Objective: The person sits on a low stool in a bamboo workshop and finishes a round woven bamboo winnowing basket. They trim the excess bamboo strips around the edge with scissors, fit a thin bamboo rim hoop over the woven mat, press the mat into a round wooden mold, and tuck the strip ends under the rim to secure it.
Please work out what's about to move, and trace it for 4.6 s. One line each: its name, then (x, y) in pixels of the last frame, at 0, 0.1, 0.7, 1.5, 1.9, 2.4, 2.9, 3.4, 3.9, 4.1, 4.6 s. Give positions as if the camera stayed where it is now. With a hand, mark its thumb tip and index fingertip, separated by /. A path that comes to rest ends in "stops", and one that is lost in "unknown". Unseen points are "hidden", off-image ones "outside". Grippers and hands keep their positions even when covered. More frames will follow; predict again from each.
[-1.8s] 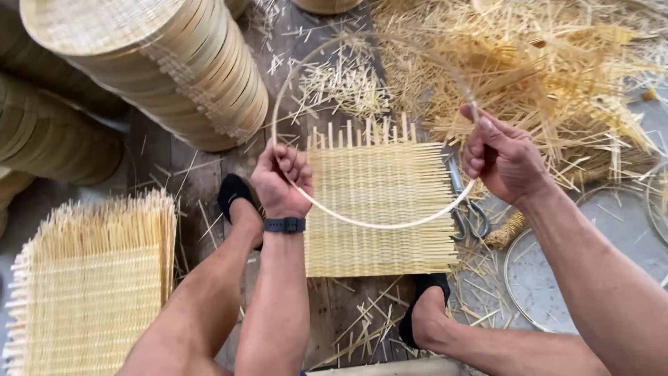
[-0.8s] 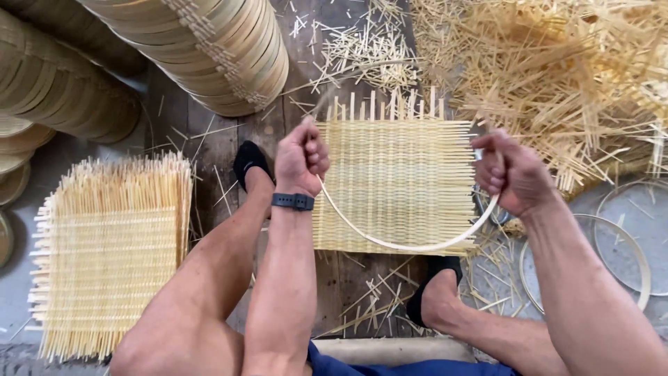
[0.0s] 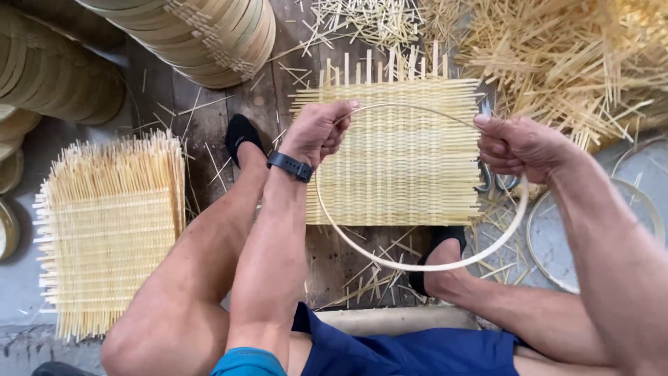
thin bamboo rim hoop: (420, 186) (414, 177) (375, 142) (372, 154) (375, 152) (374, 161) (382, 158) (383, 165) (382, 158) (385, 151) (386, 154)
woven bamboo mat: (388, 150) (388, 150) (388, 150) (388, 150) (388, 150) (388, 150) (388, 150) (385, 142) (384, 135) (387, 128) (390, 130)
left hand: (352, 100)/(343, 121) (347, 103)/(340, 120) (302, 136)/(298, 128) (307, 159)/(302, 152) (310, 162)/(304, 156) (312, 162)/(307, 159) (340, 116)/(334, 107) (366, 103)/(363, 99) (359, 98)/(359, 97) (361, 96)/(359, 92) (368, 93)/(367, 84)
right hand: (478, 110)/(504, 138) (484, 108)/(493, 138) (439, 140)/(442, 127) (436, 148)/(440, 142) (436, 153)/(441, 147) (437, 155)/(442, 150) (372, 214)/(367, 162) (358, 228)/(358, 181) (358, 219)/(355, 177) (359, 219)/(356, 178) (351, 205)/(352, 177)

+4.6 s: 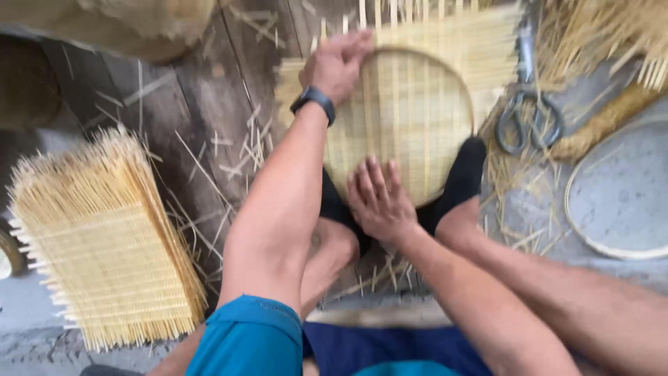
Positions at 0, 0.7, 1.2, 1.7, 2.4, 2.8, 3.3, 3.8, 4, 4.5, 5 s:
thin bamboo rim hoop: (397, 131) (381, 140) (382, 148) (383, 136) (377, 126) (381, 127) (382, 141) (389, 154) (387, 154) (367, 146) (361, 153)
woven bamboo mat: (397, 123) (381, 138) (382, 146) (383, 136) (377, 127) (382, 126) (387, 143) (394, 156) (391, 154) (366, 147) (362, 155)
round wooden mold with two handles: hidden hidden hidden hidden hidden hidden (382, 141) (389, 152) (387, 152) (367, 145) (361, 152)
large metal scissors: (527, 94) (527, 94) (527, 94) (527, 94) (527, 94) (527, 94) (527, 94) (527, 94) (527, 94) (493, 109) (482, 172)
left hand: (372, 42)/(370, 25) (362, 52)/(354, 61) (359, 57)/(346, 77) (314, 67)/(310, 74) (297, 113)/(297, 117) (273, 130)/(290, 122) (278, 111)/(302, 111) (370, 166)/(333, 132) (367, 165)/(337, 123) (409, 157)/(376, 111) (395, 158)/(372, 107)
right hand: (355, 196)/(353, 167) (399, 48)/(397, 53) (416, 57)/(416, 81) (448, 47)/(449, 54) (477, 154)/(479, 145) (475, 126)/(483, 125) (495, 130)/(465, 127) (390, 152)/(375, 114) (391, 154)/(385, 116) (482, 146)/(507, 128) (464, 186)/(480, 181)

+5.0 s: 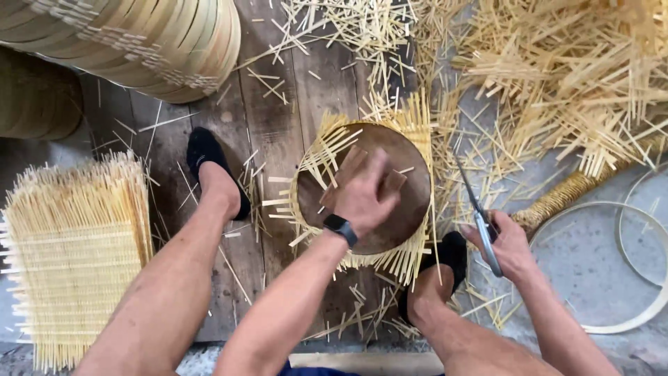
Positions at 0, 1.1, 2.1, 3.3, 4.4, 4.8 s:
thin bamboo rim hoop: (363, 189) (358, 186) (364, 192) (371, 191) (377, 199) (369, 196)
round wooden mold with two handles: (363, 188) (358, 185) (365, 190) (371, 189) (377, 198) (369, 195)
large metal scissors: (481, 219) (450, 190) (460, 163) (464, 177) (454, 164) (436, 158)
left hand: (395, 197)/(377, 146) (384, 205)/(381, 160) (371, 215)/(399, 176) (406, 216)/(396, 194) (393, 235)/(378, 222) (406, 193)/(349, 168)
right hand: (463, 231)/(479, 227) (447, 203)/(473, 195) (462, 172)/(488, 161) (467, 190)/(485, 185) (460, 176)/(476, 166) (449, 174)/(463, 153)

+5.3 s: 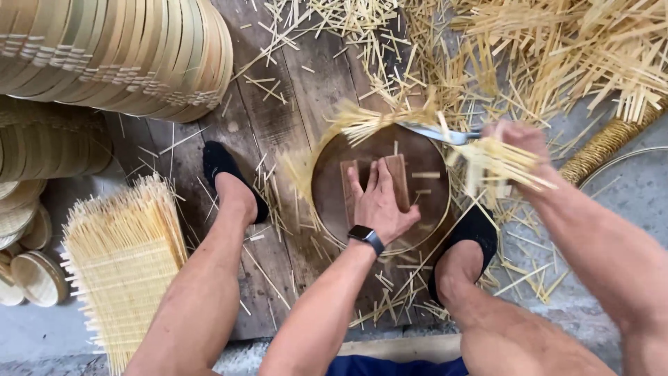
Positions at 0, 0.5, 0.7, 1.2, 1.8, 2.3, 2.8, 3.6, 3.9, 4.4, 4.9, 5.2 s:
thin bamboo rim hoop: (380, 188) (377, 178) (380, 182) (382, 183) (386, 185) (383, 186) (383, 187) (382, 190) (380, 191) (377, 198) (388, 199) (389, 187)
round wooden mold with two handles: (380, 187) (377, 177) (380, 182) (382, 183) (386, 184) (383, 186) (383, 186) (382, 190) (380, 191) (377, 199) (388, 201) (388, 188)
large metal scissors: (459, 137) (476, 134) (445, 127) (480, 146) (465, 131) (450, 130) (446, 130) (444, 136) (459, 128) (534, 122) stops
left hand: (415, 204)/(373, 157) (393, 218)/(388, 163) (394, 217)/(392, 166) (401, 212)/(405, 175) (404, 214)/(404, 171) (381, 224)/(407, 189) (390, 151)/(326, 184) (412, 180)/(342, 162) (412, 188)/(345, 160) (414, 142)/(411, 129) (428, 140)/(413, 131) (332, 146)/(330, 146)
right hand: (484, 129)/(486, 143) (494, 139)/(503, 136) (462, 145)/(478, 117) (488, 170)/(507, 144) (479, 141)/(495, 128) (459, 143)/(480, 114) (460, 146)/(484, 124) (465, 157)/(480, 124) (487, 153)/(498, 144) (460, 200)/(463, 195) (449, 193)/(456, 192) (650, 90)/(636, 72)

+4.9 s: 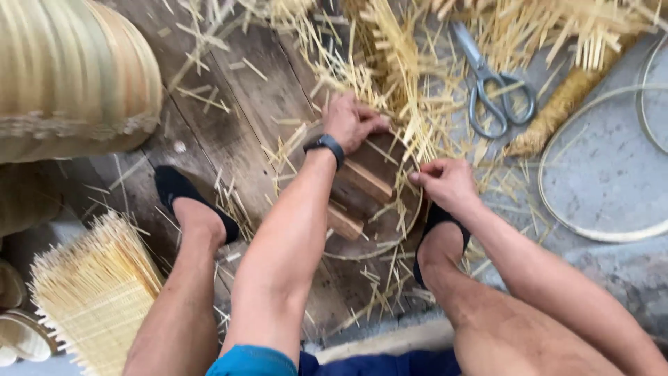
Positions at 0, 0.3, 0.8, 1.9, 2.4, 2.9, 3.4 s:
thin bamboo rim hoop: (355, 188) (356, 172) (356, 188) (353, 168) (336, 172) (345, 107) (248, 108)
woven bamboo mat: hidden hidden hidden hidden hidden (339, 104) (248, 108)
round wooden mold with two handles: (356, 190) (357, 174) (356, 189) (353, 169) (336, 172) (366, 120) (388, 149)
left hand: (385, 119)/(368, 112) (289, 141)/(287, 140) (281, 163)/(274, 173) (322, 225)/(328, 225) (338, 232)/(328, 218) (311, 187)/(294, 147) (129, 117)/(161, 156)
right hand: (417, 171)/(425, 167) (607, 32)/(590, 12) (417, 184)/(427, 180) (414, 196)/(407, 186) (407, 180)/(422, 152) (362, 140)/(359, 121) (408, 186)/(409, 156)

